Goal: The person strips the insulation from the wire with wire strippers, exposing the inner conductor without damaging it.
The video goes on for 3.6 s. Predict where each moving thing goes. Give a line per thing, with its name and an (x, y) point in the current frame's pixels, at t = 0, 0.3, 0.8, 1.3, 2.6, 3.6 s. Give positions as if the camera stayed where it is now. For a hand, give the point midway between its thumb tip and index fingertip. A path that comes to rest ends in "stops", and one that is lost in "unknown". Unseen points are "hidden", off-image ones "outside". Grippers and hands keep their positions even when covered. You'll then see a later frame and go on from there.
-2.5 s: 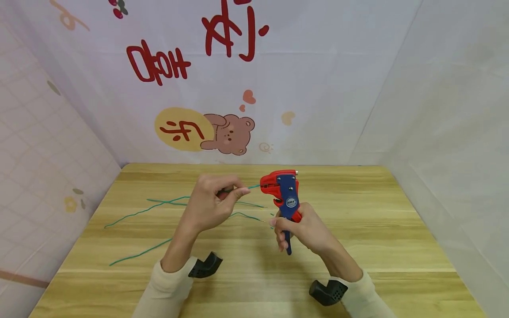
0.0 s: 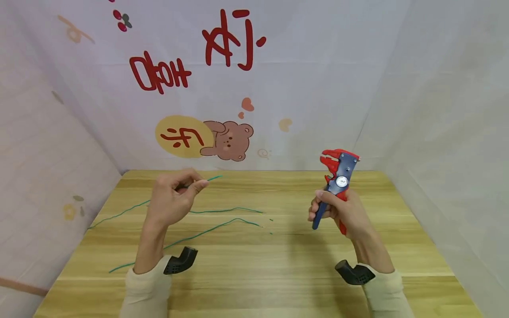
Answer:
red and blue wire stripper: (340, 183) (331, 186) (328, 188) (323, 201) (324, 215) (328, 216)
green wire: (149, 201) (159, 200) (164, 199) (167, 197) (185, 199) (186, 201)
left hand: (206, 189) (214, 190) (228, 191) (230, 183) (250, 191) (250, 199)
right hand: (312, 201) (312, 203) (311, 203) (309, 216) (326, 230) (330, 223)

